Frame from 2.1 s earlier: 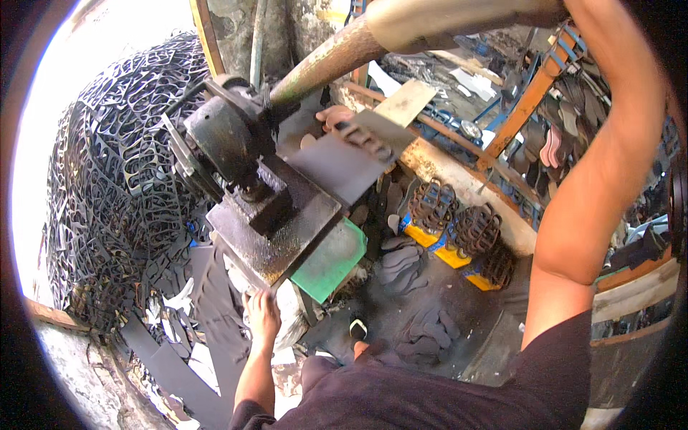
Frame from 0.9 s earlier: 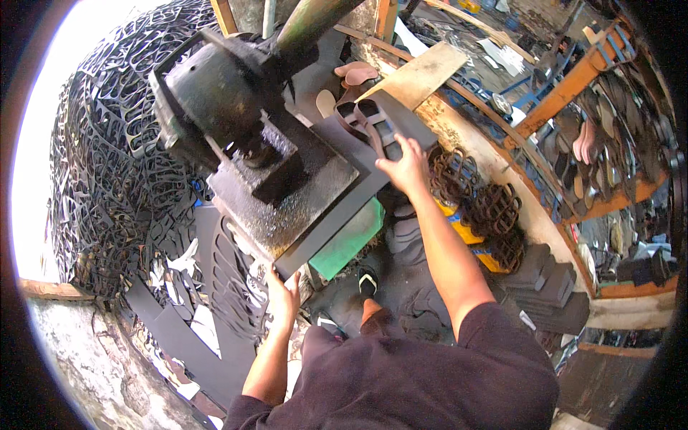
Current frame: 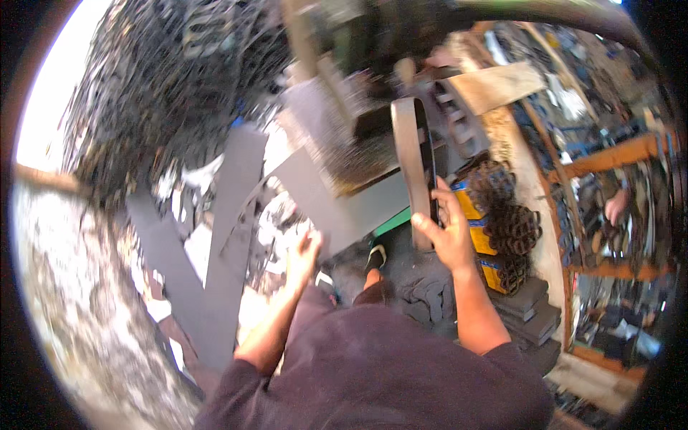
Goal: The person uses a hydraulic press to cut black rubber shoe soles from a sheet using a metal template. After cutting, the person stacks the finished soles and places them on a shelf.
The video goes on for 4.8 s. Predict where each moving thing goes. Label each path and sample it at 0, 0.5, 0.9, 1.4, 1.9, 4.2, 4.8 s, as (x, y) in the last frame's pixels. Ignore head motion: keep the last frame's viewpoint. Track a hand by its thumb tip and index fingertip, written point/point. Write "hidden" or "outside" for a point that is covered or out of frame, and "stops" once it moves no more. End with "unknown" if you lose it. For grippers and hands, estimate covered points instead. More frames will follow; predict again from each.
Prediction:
metal sole-shaped cutting die: (414, 172) (232, 231) (229, 230) (247, 235) (321, 212) (299, 211) (433, 282)
black rubber sheet with cut-outs: (349, 210) (362, 205) (373, 201) (370, 198) (377, 188) (369, 201) (369, 201)
long metal press lever: (559, 15) (559, 15) (559, 15) (559, 15) hidden (542, 6) hidden
left hand: (321, 238)/(306, 226) (310, 205)/(309, 199) (314, 197)/(311, 190) (321, 189)/(311, 177) (302, 184)/(293, 176) (299, 188)/(282, 192) (375, 260)/(358, 215)
right hand: (416, 216)/(427, 194) (323, 225)/(334, 216) (332, 220)/(345, 206) (357, 238)/(371, 209) (379, 215)/(393, 185) (591, 103)/(602, 80) (368, 228)/(383, 213)

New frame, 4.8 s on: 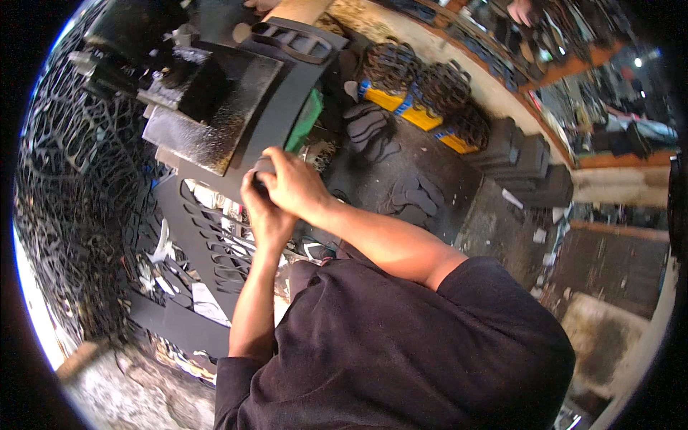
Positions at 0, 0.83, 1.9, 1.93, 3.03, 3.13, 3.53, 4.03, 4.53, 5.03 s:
metal sole-shaped cutting die: (264, 181) (252, 165) (257, 170) (246, 186) (261, 152) (264, 153) (281, 144) outside stops
black rubber sheet with cut-outs: (261, 140) (261, 140) (285, 144) (281, 150) (269, 140) (271, 139) (280, 123) (253, 61) outside outside
left hand: (298, 200)/(251, 173) (283, 153)/(237, 167) (234, 209)/(233, 202) (235, 207)/(234, 199) (225, 170)/(214, 163) (227, 171)/(214, 163) (227, 203)/(225, 201) (188, 180)/(181, 177) outside (363, 155)/(357, 124)
right hand: (265, 177)/(271, 155) (306, 206)/(314, 163) (275, 210)/(261, 165) (268, 233)/(252, 192) (280, 192)/(275, 149) (284, 191)/(278, 148) (289, 153)/(289, 120) (276, 114)/(281, 95) unknown

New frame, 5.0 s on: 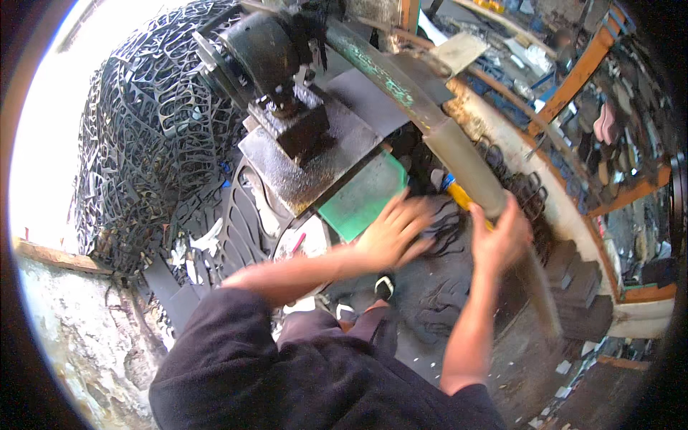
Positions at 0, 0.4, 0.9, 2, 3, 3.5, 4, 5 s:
metal sole-shaped cutting die: (419, 54) (419, 54) (419, 54) (419, 54) (419, 54) (422, 63) (345, 162) (289, 218)
metal sole-shaped cutting die: hidden hidden (269, 234) (383, 293) (416, 81) (395, 77) stops
black rubber sheet with cut-outs: (363, 107) (385, 100) (339, 206) (339, 206) (364, 173) (355, 178) (327, 234) (332, 211)
long metal press lever: (446, 145) outside hidden hidden outside stops
left hand: (427, 247)/(432, 216) (306, 222)/(300, 209) (281, 230)/(266, 229) (368, 306)/(382, 264) (306, 231)/(281, 230) (263, 238)/(258, 233) (271, 237)/(269, 231) (287, 216)/(282, 209)

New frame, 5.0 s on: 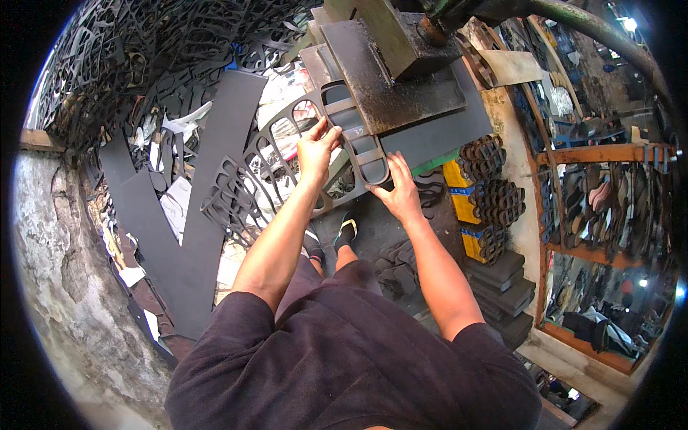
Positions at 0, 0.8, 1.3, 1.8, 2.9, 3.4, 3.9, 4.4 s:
metal sole-shaped cutting die: (354, 133) (403, 133) hidden hidden (315, 147) (276, 148) (493, 110) (467, 73)
black rubber sheet with cut-outs: (396, 145) (418, 130) (473, 72) (575, 137) (575, 137) (400, 134) (383, 155) (376, 172)
long metal press lever: (591, 27) (591, 27) (591, 27) (563, 42) (599, 26) (580, 20) stops
left hand: (339, 128)/(327, 118) (306, 128)/(304, 128) (363, 47)/(350, 33) (629, 117)/(619, 101) (328, 137)/(296, 139) (291, 192)/(259, 128) (362, 149)/(332, 134) (320, 158)/(315, 155)
right hand: (371, 187)/(388, 160) (408, 152)/(422, 131) (421, 131)/(432, 121) (645, 149)/(648, 162) unknown

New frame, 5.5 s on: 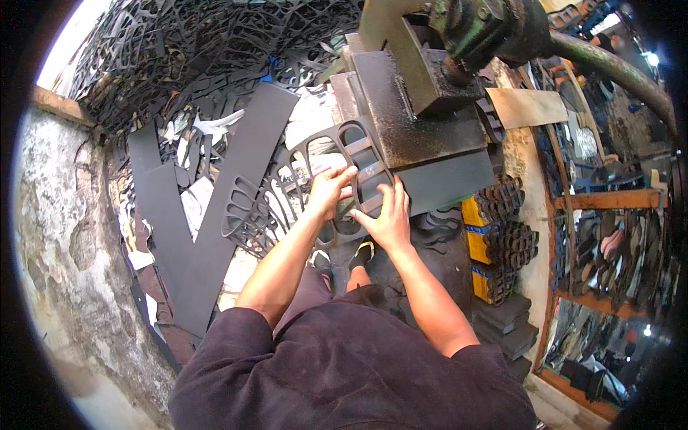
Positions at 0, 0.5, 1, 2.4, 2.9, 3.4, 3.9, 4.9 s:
metal sole-shaped cutting die: (489, 116) (489, 116) (489, 116) (489, 116) (489, 116) (489, 116) (489, 116) (503, 123)
metal sole-shaped cutting die: (364, 167) (385, 168) (405, 181) hidden hidden (368, 182) (432, 181) hidden
black rubber sheet with cut-outs: (403, 188) (416, 177) (407, 169) (530, 122) (491, 104) (451, 195) (451, 195) (378, 192)
long metal press lever: (618, 70) (618, 70) (618, 70) (495, 152) hidden hidden hidden (591, 49)
left hand: (354, 170)/(350, 168) (374, 155)/(357, 135) (310, 159)/(304, 155) (507, 210)/(507, 198) (367, 172)/(367, 160) (339, 173)/(320, 171) (418, 170)/(354, 139) (335, 172)/(331, 167)
right hand: (356, 214)/(383, 187) (390, 218)/(416, 191) (403, 204)/(423, 180) (481, 216)/(503, 221) unknown

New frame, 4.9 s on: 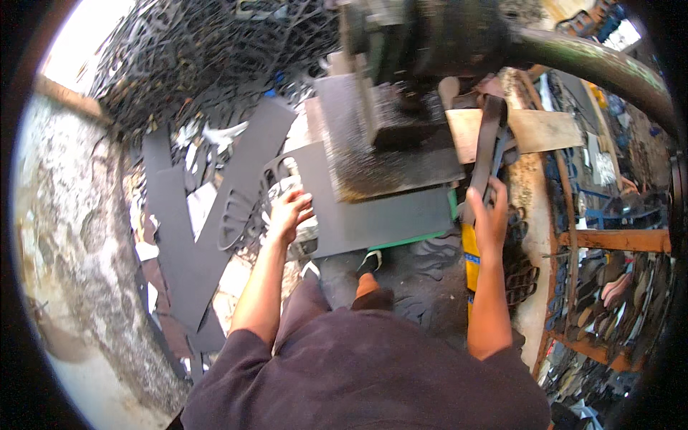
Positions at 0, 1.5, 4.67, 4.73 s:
metal sole-shaped cutting die: (486, 156) (361, 212) (381, 316) (379, 330)
black rubber sheet with cut-outs: (344, 220) (355, 211) (355, 219) (355, 219)
left hand: (307, 195)/(306, 190) (335, 179)/(327, 159) (365, 299)/(376, 261) (354, 311)/(375, 274)
right hand: (467, 191)/(483, 178) (381, 239)/(403, 218) (380, 267)/(397, 260) (378, 281)/(386, 266)

